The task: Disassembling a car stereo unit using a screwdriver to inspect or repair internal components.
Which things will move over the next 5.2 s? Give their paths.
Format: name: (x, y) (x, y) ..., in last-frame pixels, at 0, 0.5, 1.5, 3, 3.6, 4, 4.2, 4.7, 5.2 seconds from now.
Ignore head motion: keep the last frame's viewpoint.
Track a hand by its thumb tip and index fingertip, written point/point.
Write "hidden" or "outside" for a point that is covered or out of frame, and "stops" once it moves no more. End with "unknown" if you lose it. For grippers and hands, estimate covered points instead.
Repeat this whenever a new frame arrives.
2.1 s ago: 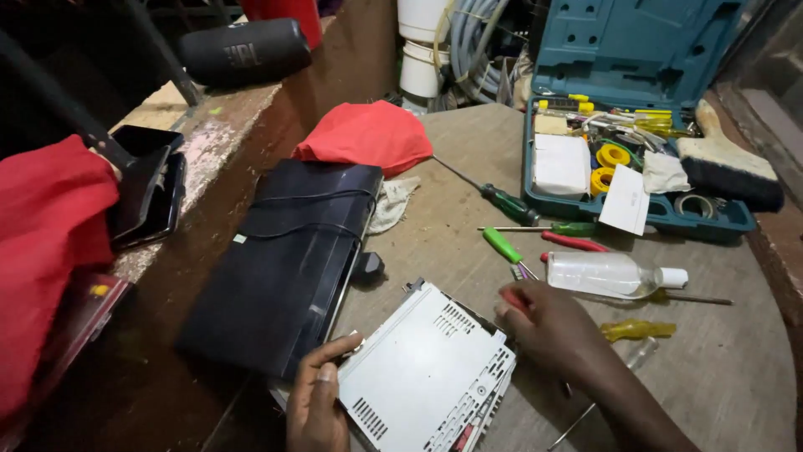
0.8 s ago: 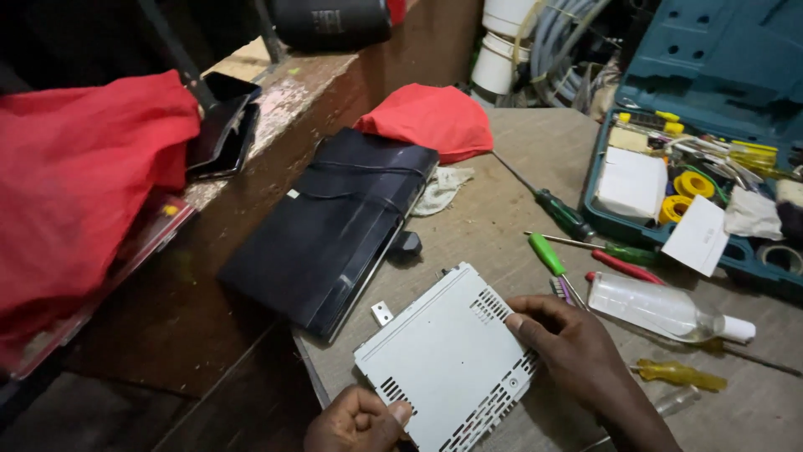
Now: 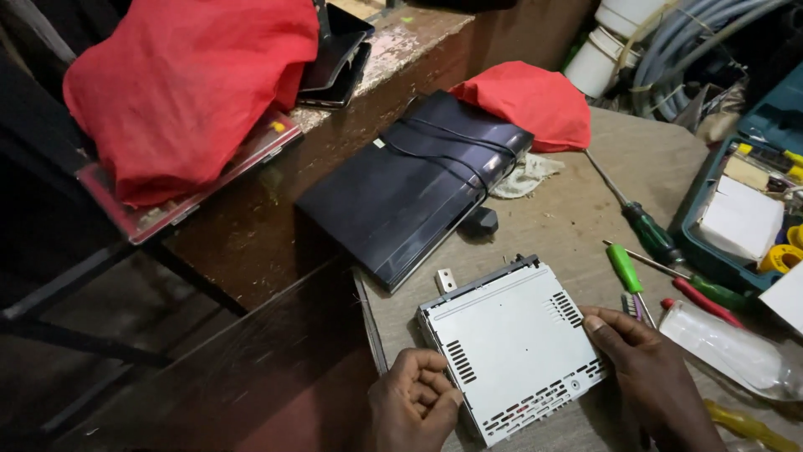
silver car stereo with vented cover: (514, 349) (519, 349) (511, 350) (499, 359) (502, 359) (500, 358) (499, 360) (502, 381) (502, 386)
left hand: (456, 393)/(450, 368) (459, 402)/(454, 354) (457, 378)/(440, 354) (429, 300)/(445, 289) (438, 311)/(450, 300) (436, 308)/(447, 300) (440, 300)/(447, 298) (436, 300)/(437, 289) (444, 319)/(440, 303)
right hand: (587, 323)/(575, 315) (592, 323)/(581, 313) (585, 323)/(577, 308) (568, 333)/(577, 346) (564, 324)/(553, 311) (564, 330)/(554, 318) (569, 327)/(557, 311) (573, 328)/(559, 313) (572, 328)/(561, 316)

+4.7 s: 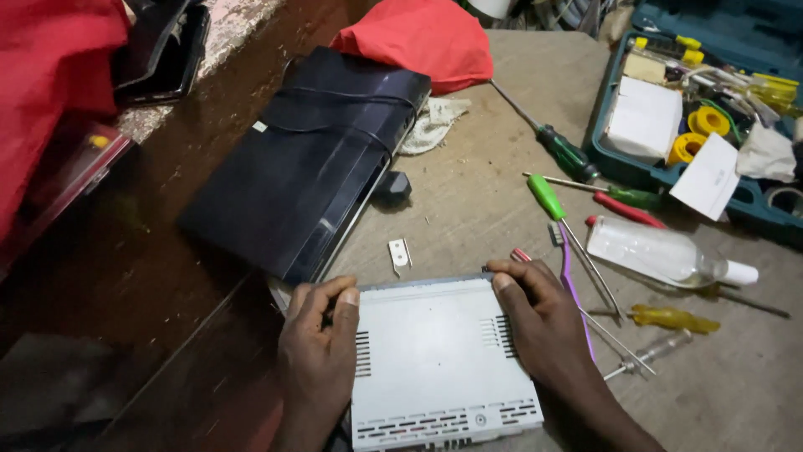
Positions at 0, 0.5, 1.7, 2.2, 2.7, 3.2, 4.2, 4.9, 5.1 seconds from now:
silver car stereo with vented cover: (439, 359) (440, 364) (429, 365) (427, 363) (435, 352) (446, 345) (448, 328) (446, 337) (446, 338)
red-handled screwdriver: (542, 272) (542, 272) (542, 272) (542, 272) (542, 272) (545, 284) (538, 210) (471, 219) (497, 208)
left hand: (348, 297)/(352, 281) (359, 317)/(354, 298) (378, 367)/(314, 296) (384, 427)/(338, 326) (365, 374)/(346, 315) (368, 341)/(365, 297) (388, 337)/(381, 294) (377, 337)/(377, 290) (379, 339)/(379, 293)
right hand: (501, 281)/(486, 268) (500, 282)/(489, 271) (455, 318)/(500, 268) (463, 314)/(499, 269) (493, 347)/(518, 299) (633, 374)/(627, 354) (521, 209)/(526, 210) (440, 223)/(445, 225) (468, 222)/(468, 220)

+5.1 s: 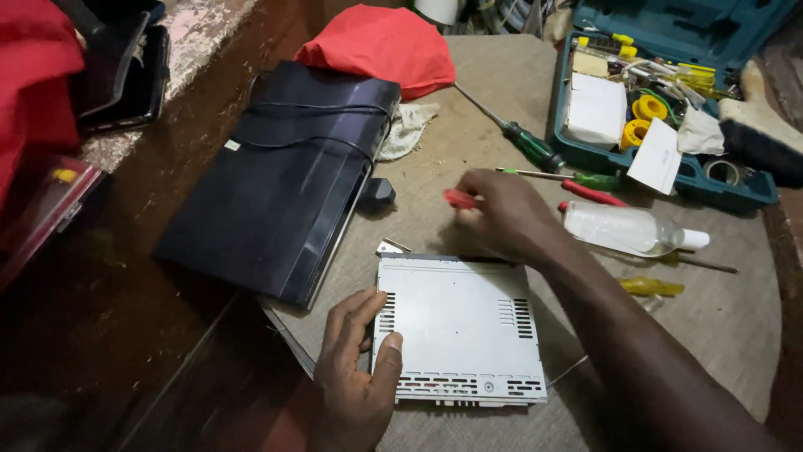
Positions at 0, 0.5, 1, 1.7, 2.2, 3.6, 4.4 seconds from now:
red-handled screwdriver: (477, 203) (539, 382) (522, 381) (609, 316) (619, 351) (611, 354) (590, 356)
left hand: (393, 340)/(385, 296) (439, 367)/(435, 335) (465, 392)/(460, 373) (489, 409)/(490, 378) (494, 403)/(497, 398) stops
right hand: (459, 218)/(459, 216) (501, 396)/(498, 378) (507, 409)/(488, 378) (595, 344)/(570, 324) (664, 356)/(681, 286) (660, 374)/(690, 325) (595, 376)/(659, 328)

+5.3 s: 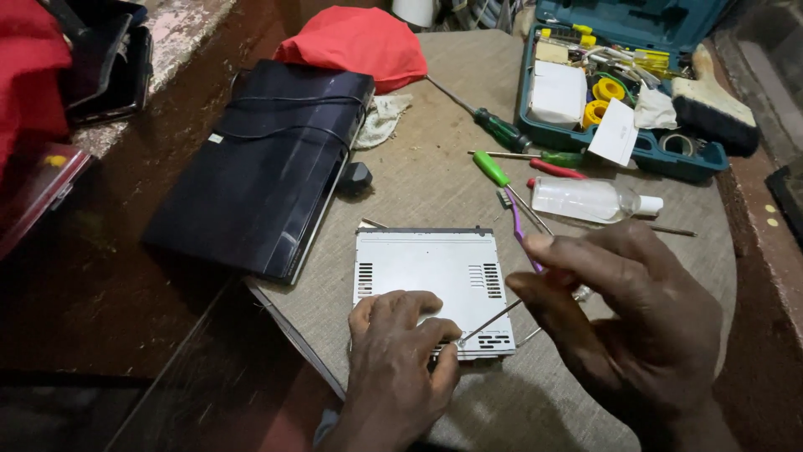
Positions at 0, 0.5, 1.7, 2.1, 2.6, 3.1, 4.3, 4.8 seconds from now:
red-handled screwdriver: (527, 296) (513, 290) (508, 284) (506, 286) (509, 303) (518, 295) (575, 295) (545, 345)
left hand: (455, 353)/(456, 337) (453, 350)/(457, 340) (452, 347)/(456, 343) (454, 341)/(457, 344) (452, 344)/(458, 343) (453, 345)/(458, 340) (397, 334)/(349, 279) (359, 329)/(355, 297)
right hand: (517, 289)/(544, 233) (518, 299)/(505, 227) (520, 283)/(498, 212) (520, 282)/(501, 223) (509, 297)/(502, 251) (480, 274)/(518, 251) (599, 260)/(618, 209) (505, 344)/(505, 305)

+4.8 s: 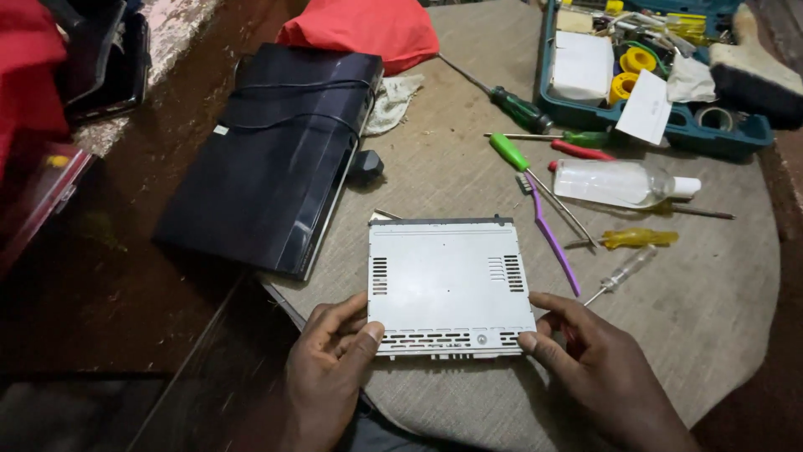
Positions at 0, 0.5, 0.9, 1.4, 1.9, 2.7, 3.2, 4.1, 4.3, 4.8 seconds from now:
red-handled screwdriver: (571, 342) (575, 341) (569, 324) (588, 336) (611, 349) (659, 305) (633, 304) (606, 315) (600, 319) (580, 320)
left hand: (374, 327)/(369, 293) (373, 327)/(369, 293) (367, 297)/(362, 276) (374, 277)/(373, 272) (397, 280)/(369, 255) (487, 341)/(489, 337) (484, 340)/(488, 340) (485, 341)/(489, 337) (487, 340)/(490, 339) (490, 345)/(498, 338)
right hand: (527, 341)/(526, 299) (531, 339)/(536, 299) (527, 317)/(536, 307) (531, 317)/(536, 307) (514, 260)/(531, 247) (716, 287)/(711, 220) (660, 297)/(666, 242) (596, 322)/(617, 269) (595, 326)/(612, 272) (608, 325)/(586, 280)

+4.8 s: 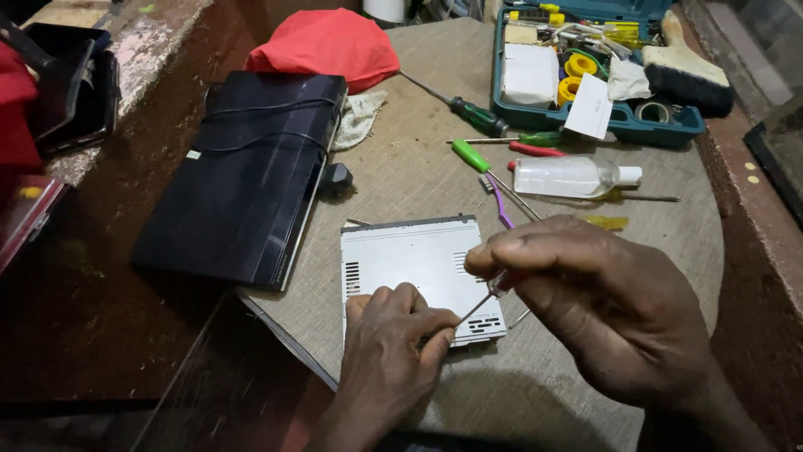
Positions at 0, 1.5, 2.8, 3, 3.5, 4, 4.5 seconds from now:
red-handled screwdriver: (498, 286) (497, 253) (473, 278) (487, 261) (481, 255) (476, 278) (491, 259)
left hand: (453, 333)/(459, 326) (461, 332)/(445, 332) (419, 321)/(437, 286) stops
right hand: (522, 288)/(499, 250) (516, 239)/(488, 207) (480, 268)/(441, 209) (448, 248)/(467, 232) (469, 259)/(454, 215) (476, 269)/(448, 231) (461, 256)/(455, 215)

